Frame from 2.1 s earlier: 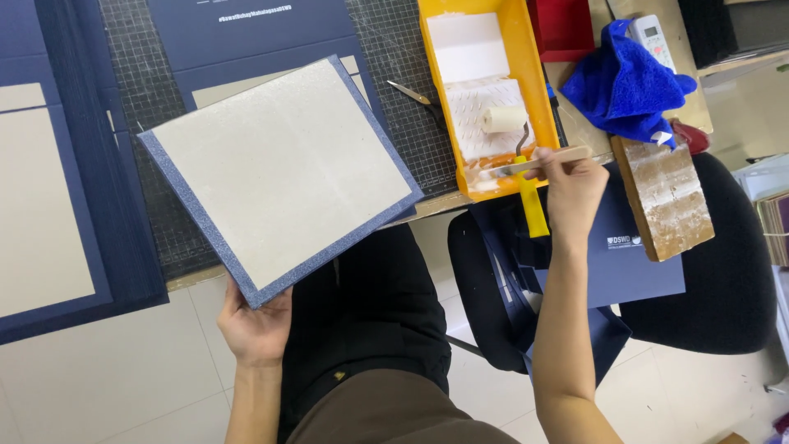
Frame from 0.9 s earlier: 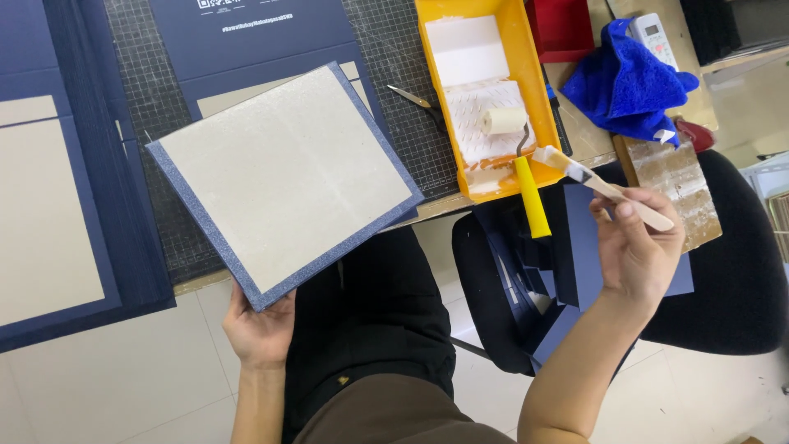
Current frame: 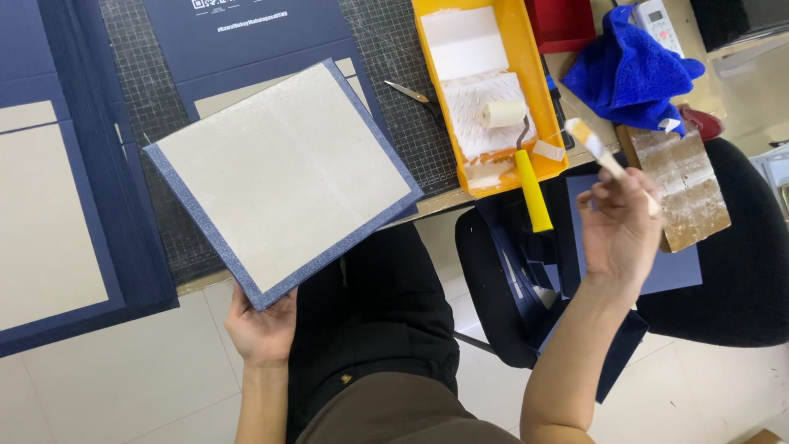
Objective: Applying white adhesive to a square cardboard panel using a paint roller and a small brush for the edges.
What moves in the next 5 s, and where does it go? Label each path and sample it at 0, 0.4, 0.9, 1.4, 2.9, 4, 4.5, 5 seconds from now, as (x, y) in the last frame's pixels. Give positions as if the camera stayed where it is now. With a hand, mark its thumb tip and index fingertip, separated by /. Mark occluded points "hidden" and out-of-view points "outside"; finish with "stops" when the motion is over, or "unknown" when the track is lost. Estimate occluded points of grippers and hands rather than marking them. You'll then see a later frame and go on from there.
square cardboard box with blue edges: (282, 179) (286, 180) (286, 179) (286, 181) (302, 198) (324, 184) stops
small wooden-handled brush: (611, 165) (595, 166) (592, 159) (642, 143) (217, 214) (320, 313) (366, 292) (457, 197)
left hand: (239, 276)/(252, 256) (241, 275)/(254, 256) (239, 277)/(252, 256) (240, 275)/(255, 254) (281, 273)/(291, 282) (299, 266)/(314, 263) stops
right hand: (625, 178)/(630, 177) (631, 166)/(612, 185) (623, 167)/(609, 168) (655, 182)/(667, 165) (206, 218)/(209, 212) (307, 311)/(309, 314) (362, 289)/(362, 291) (454, 192)/(459, 196)

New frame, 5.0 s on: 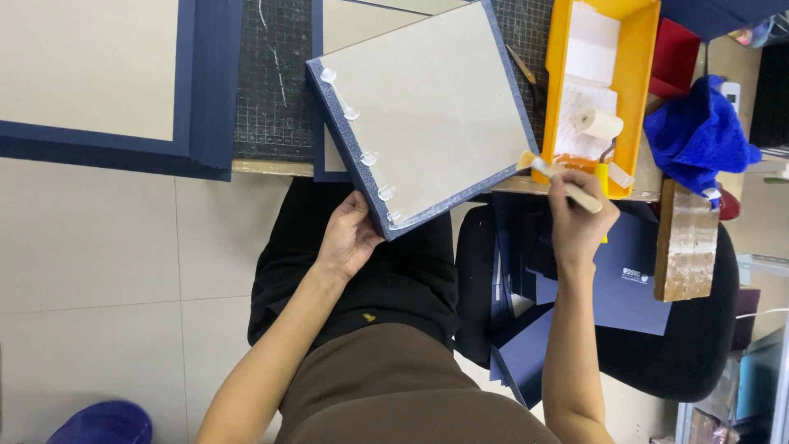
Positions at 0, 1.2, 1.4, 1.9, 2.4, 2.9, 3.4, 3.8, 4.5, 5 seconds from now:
square cardboard box with blue edges: (423, 117) (425, 113) (423, 115) (418, 116) (402, 116) (407, 113) (405, 109) (408, 110) (412, 111) (404, 113)
small wooden-handled brush: (558, 181) (434, 257) (450, 267) (478, 213) (467, 223) (431, 242) (583, 166) (596, 158) (444, 159) (343, 90)
left hand: (359, 192)/(371, 195) (361, 185)/(374, 188) (359, 185)/(372, 188) (352, 187)/(364, 190) (333, 189)/(347, 191) (339, 182)/(355, 185) (337, 183)/(351, 187) (339, 186)/(352, 190) (347, 182)/(360, 185) (350, 185)/(352, 190)
right hand: (556, 175)/(562, 180) (423, 256)/(425, 256) (441, 266)/(436, 269) (481, 207)/(474, 219) (471, 216)/(469, 222) (419, 244)/(417, 242) (590, 159)/(571, 171) (595, 147)/(581, 158) (410, 157)/(410, 173) (331, 76)/(334, 89)

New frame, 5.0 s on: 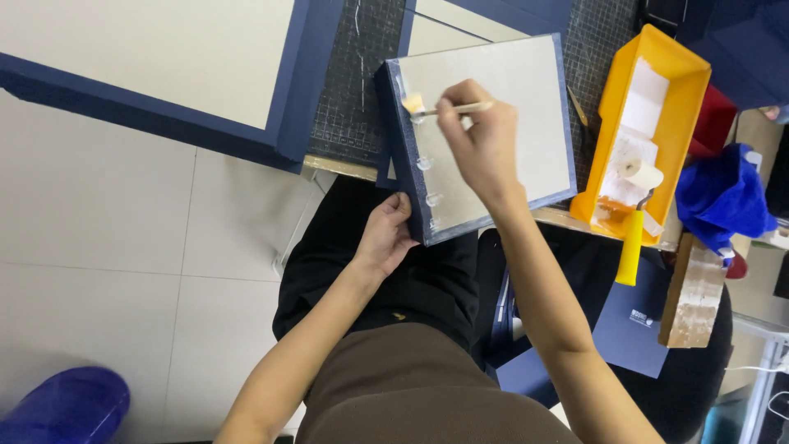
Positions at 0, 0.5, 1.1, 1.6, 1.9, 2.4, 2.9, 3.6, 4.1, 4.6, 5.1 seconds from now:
small wooden-handled brush: (449, 110) (445, 166) (471, 232) (433, 63) (450, 20) (516, 30) (453, 64) (488, 114) (469, 158) (526, 175) (477, 219)
right hand: (441, 96)/(440, 108) (442, 161)/(441, 163) (466, 225)/(473, 238) (426, 59)/(423, 75) (445, 5)/(435, 27) (511, 13)/(501, 27) (467, 47)/(453, 62) (484, 100)/(479, 113) (470, 150)/(470, 154) (517, 170)/(516, 172) (482, 209)/(484, 214)

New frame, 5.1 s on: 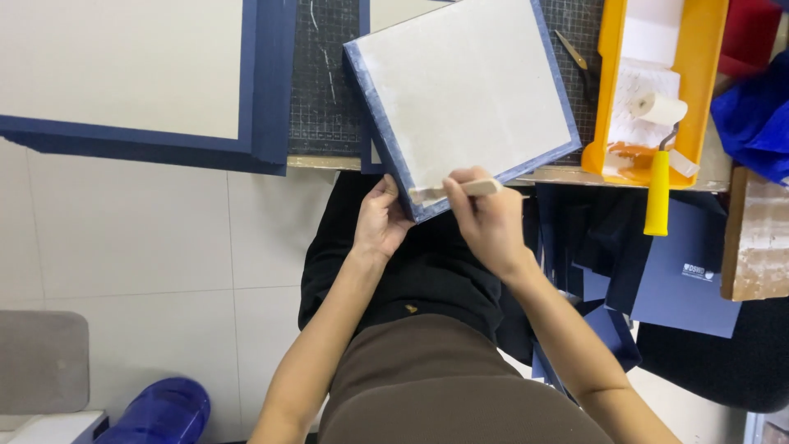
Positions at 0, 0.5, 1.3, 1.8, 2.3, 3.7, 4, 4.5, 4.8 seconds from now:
square cardboard box with blue edges: (462, 101) (462, 100) (460, 97) (457, 97) (456, 99) (442, 106) stops
small wooden-handled brush: (456, 190) (525, 173) (386, 69) (387, 65) (404, 145) (657, 155) (647, 153) (685, 158) (709, 161)
left hand: (392, 170)/(402, 173) (392, 167)/(403, 172) (397, 171)/(398, 183) (398, 172)/(401, 175) (395, 167)/(405, 168) (376, 177)/(388, 180) (374, 176)/(385, 180) stops
right hand: (459, 180)/(462, 183) (517, 167)/(515, 170) (387, 74)/(382, 72) (383, 56)/(379, 71) (391, 134)/(394, 147) (644, 139)/(657, 150) (629, 136)/(638, 145) (656, 150)/(672, 152) (716, 143)/(704, 166)

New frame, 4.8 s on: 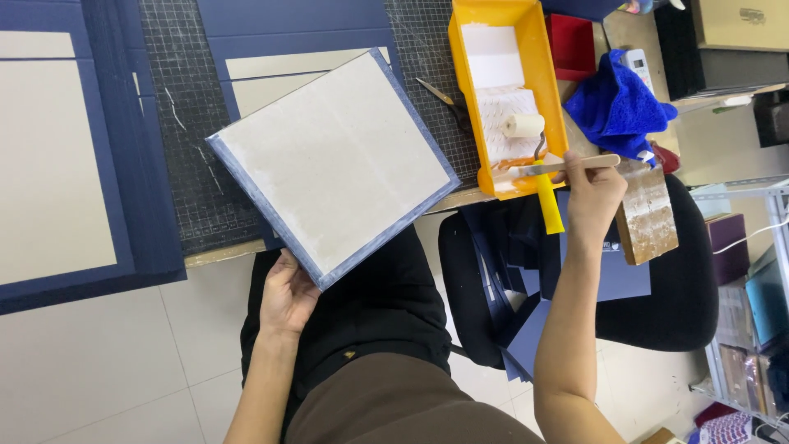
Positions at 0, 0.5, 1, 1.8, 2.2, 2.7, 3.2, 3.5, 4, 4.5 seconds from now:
small wooden-handled brush: (561, 166) (544, 175) (533, 173) (421, 71) (401, 60) (431, 101) (468, 153) (487, 171) (464, 109) (408, 67)
right hand: (561, 151)/(559, 171) (542, 166)/(542, 170) (529, 162)/(522, 174) (415, 64)/(414, 67) (391, 54)/(394, 59) (425, 92)/(426, 99) (461, 147)/(461, 149) (479, 163)/(478, 168) (457, 102)/(456, 104) (395, 62)/(398, 72)

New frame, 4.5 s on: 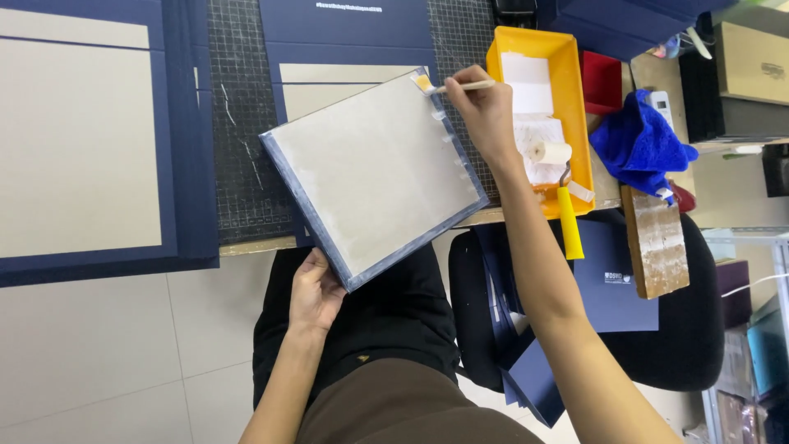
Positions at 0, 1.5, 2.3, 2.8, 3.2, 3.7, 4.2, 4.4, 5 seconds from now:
small wooden-handled brush: (456, 88) (504, 173) (452, 46) (427, 88) (379, 107) (448, 103) (453, 113) (440, 141) (441, 168)
right hand: (445, 82)/(445, 91) (491, 169)/(495, 174) (441, 44)/(442, 54) (424, 87)/(417, 97) (376, 97)/(373, 102) (433, 95)/(424, 98) (448, 113)/(442, 115) (432, 139)/(426, 145) (443, 163)/(438, 164)

